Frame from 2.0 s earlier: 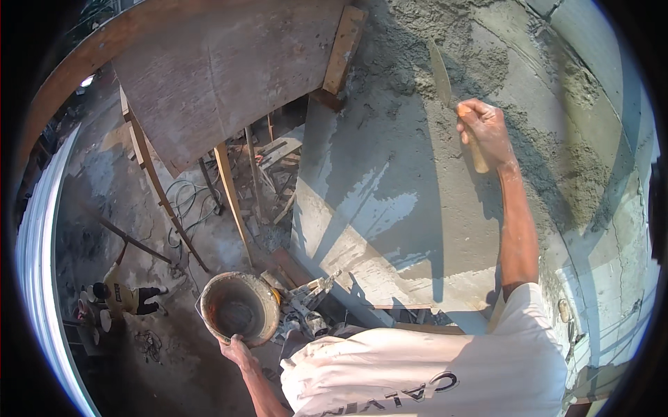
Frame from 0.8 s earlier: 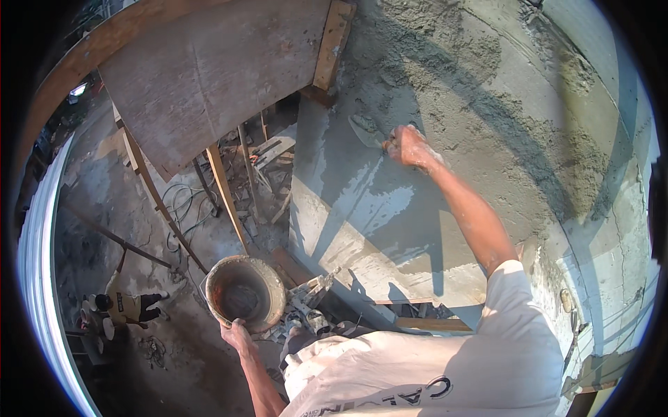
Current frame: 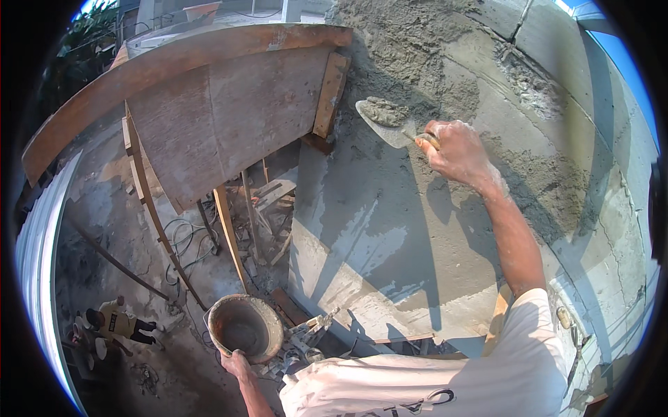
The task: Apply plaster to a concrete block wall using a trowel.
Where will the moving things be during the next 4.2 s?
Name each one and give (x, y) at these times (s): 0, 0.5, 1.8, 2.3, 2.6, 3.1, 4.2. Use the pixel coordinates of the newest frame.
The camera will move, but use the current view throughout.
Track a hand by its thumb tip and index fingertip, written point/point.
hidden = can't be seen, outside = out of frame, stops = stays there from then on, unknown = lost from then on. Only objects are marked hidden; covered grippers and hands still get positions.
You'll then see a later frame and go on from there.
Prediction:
steel trowel with wooden handle: (402, 131) (368, 66) (383, 351) (388, 352) (378, 373) (408, 385) outside
mortar-crusted gray bucket: (244, 328) (241, 345) (212, 384) (207, 362) (241, 334) hidden hidden
left hand: (240, 352)/(229, 339) (239, 370)/(224, 356) (220, 400)/(217, 402) (217, 384)/(214, 391) (265, 381)/(263, 380) (239, 347)/(239, 350) (284, 369)/(275, 363)
right hand: (428, 141)/(435, 135) (388, 74)/(378, 85) (383, 356)/(389, 357) (382, 355)/(386, 357) (377, 377)/(382, 380) (404, 391)/(405, 394) outside

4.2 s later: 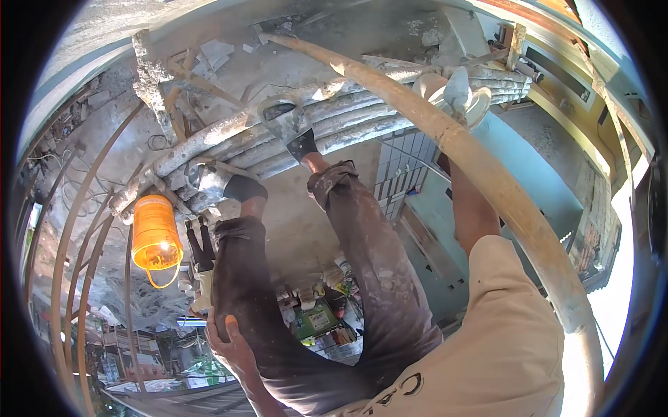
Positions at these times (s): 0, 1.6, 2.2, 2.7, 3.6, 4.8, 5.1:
steel trowel with wooden handle: (457, 99) (422, 209) (291, 252) (199, 193) (208, 162) (198, 159) (212, 174)
pale pinkish mortar bucket: (434, 94) (369, 147) (250, 184) (201, 162) (200, 155) (203, 164) (199, 162)
left hand: (229, 318)/(212, 308) (296, 253)/(278, 235) (238, 234)/(236, 231) (212, 202)/(225, 197) (193, 207)/(202, 203) (196, 208)/(199, 195) (195, 208)/(196, 195)
right hand: (442, 106)/(442, 107) (420, 188)/(417, 188) (274, 241)/(276, 241) (187, 200)/(189, 202) (213, 168)/(215, 145) (201, 161)/(201, 146) (210, 177)/(225, 169)

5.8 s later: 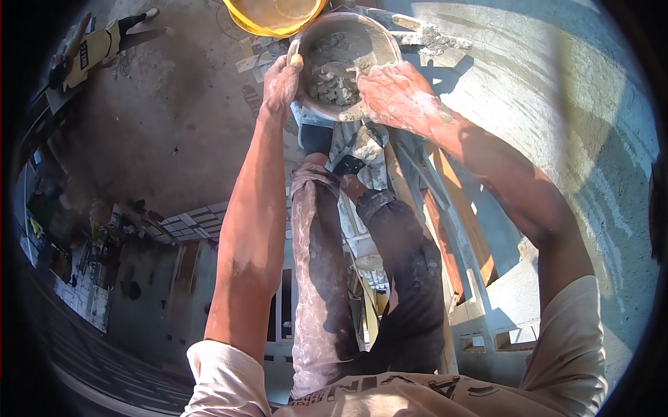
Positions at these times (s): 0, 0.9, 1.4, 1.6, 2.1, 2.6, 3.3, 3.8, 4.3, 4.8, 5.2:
steel trowel with wooden handle: (355, 75) (381, 71) (358, 78) (381, 59) (383, 101) (382, 113) (399, 109) (364, 50) (363, 62) (373, 91) (367, 79)
pale pinkish mortar bucket: (344, 67) (356, 64) (363, 62) (346, 65) (362, 61) (362, 61) (362, 61) (362, 61) (359, 62) (362, 66) (365, 65)
small clear plastic cup: (295, 6) (295, 6) (295, 6) (295, 6) (295, 6) outside (299, 25) outside stops
left hand: (300, 56)/(304, 57) (311, 51)/(313, 50) (317, 56)/(320, 61) (303, 56)/(306, 61) (310, 21)/(306, 28) outside (272, 35)/(268, 36) (297, 66)/(272, 65) (328, 70)/(324, 63) (325, 83)/(328, 73) (325, 88)/(326, 82)
right hand: (366, 95)/(365, 89) (386, 80)/(395, 79) (371, 77)/(351, 84) (392, 86)/(399, 77) (394, 129)/(398, 120) (385, 143)/(395, 132) (401, 141)/(407, 127) (378, 55)/(380, 56) (375, 58)/(378, 60) (379, 100)/(383, 108) (379, 88)/(370, 98)

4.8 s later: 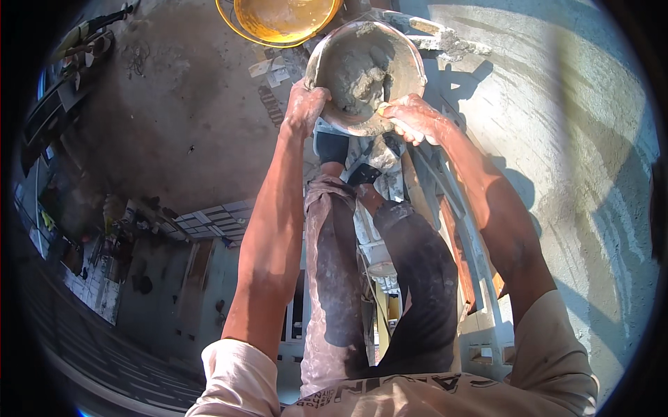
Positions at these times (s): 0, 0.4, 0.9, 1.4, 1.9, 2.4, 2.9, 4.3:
steel trowel with wooden handle: (378, 102) (372, 91) (357, 88) (394, 82) (401, 109) (371, 89) (416, 134) (477, 233)
pale pinkish mortar bucket: (365, 78) (368, 77) (364, 82) (387, 85) (392, 89) (382, 79) (375, 76) (488, 327)
left hand: (329, 94)/(331, 83) (328, 100)/(330, 94) (329, 104)/(329, 93) (352, 97)/(351, 81) (351, 99)/(357, 77) (337, 100)/(337, 90) (335, 77)/(329, 77) (388, 273)/(385, 208)
right hand: (384, 112)/(388, 120) (384, 101)/(375, 111) (381, 114)/(379, 105) (406, 83)/(404, 80) (407, 111)/(415, 124) (389, 98)/(367, 100) (423, 145)/(428, 120) (469, 265)/(479, 249)

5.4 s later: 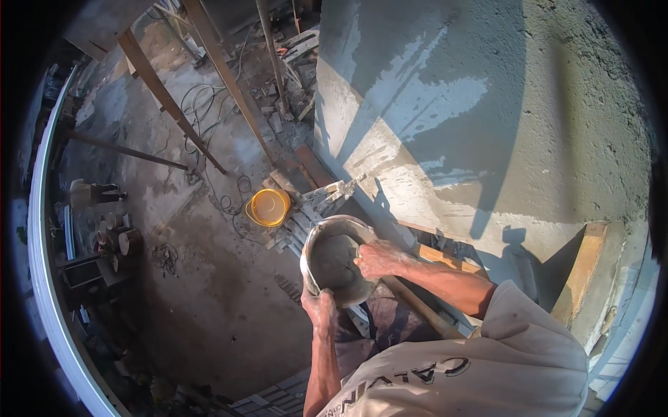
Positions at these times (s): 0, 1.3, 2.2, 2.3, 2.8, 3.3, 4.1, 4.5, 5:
steel trowel with wooden handle: (355, 256) (349, 237) (349, 220) (332, 237) (302, 209) (330, 189) (312, 128) hidden hidden
pale pinkish mortar bucket: (340, 260) (317, 231) (312, 227) (312, 227) (280, 198) (290, 218) (279, 240) (269, 223) (285, 210)
left hand: (327, 290)/(319, 273) (298, 261)/(286, 234) (289, 257)/(280, 230) (287, 256)/(278, 227) (258, 241)/(247, 212) (276, 254)/(264, 232) (270, 279)/(258, 257) (258, 253)/(250, 239) (273, 221)/(273, 205)
right hand: (364, 263)/(372, 260) (351, 237)/(362, 237) (353, 227)/(360, 224) (332, 247)/(341, 243) (325, 228)/(335, 223) (357, 210)/(372, 183) (393, 171)/(387, 119) unknown

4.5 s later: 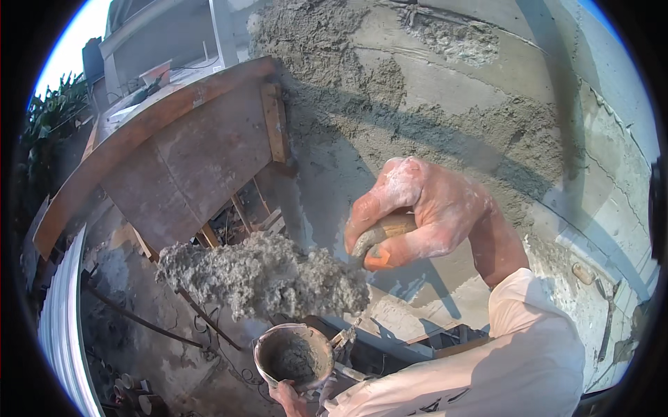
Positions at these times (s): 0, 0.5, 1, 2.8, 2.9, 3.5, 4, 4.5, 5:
steel trowel with wooden handle: (313, 271) (395, 164) (329, 334) (354, 298) (328, 307) (312, 327) (283, 226) (444, 22) (323, 324)
pale pinkish mortar bucket: (293, 357) (301, 348) (326, 336) (301, 347) (314, 336) (300, 323) (290, 354) (288, 359) (310, 331)
left hand: (290, 376)/(282, 369) (295, 355)/(292, 346) (309, 352)/(305, 336) (287, 369)/(280, 356) (300, 357)/(287, 342) (293, 350)/(284, 338) (285, 379)/(274, 368) (283, 376)/(269, 363) (297, 352)/(285, 336)
right hand: (374, 261)/(356, 246) (373, 155)/(372, 161) (333, 346)/(333, 342) (368, 288)/(371, 279) (349, 322)/(347, 318) (330, 334)/(336, 327) (311, 242)/(314, 224) (444, 31)/(440, 43) (336, 333)/(334, 326)

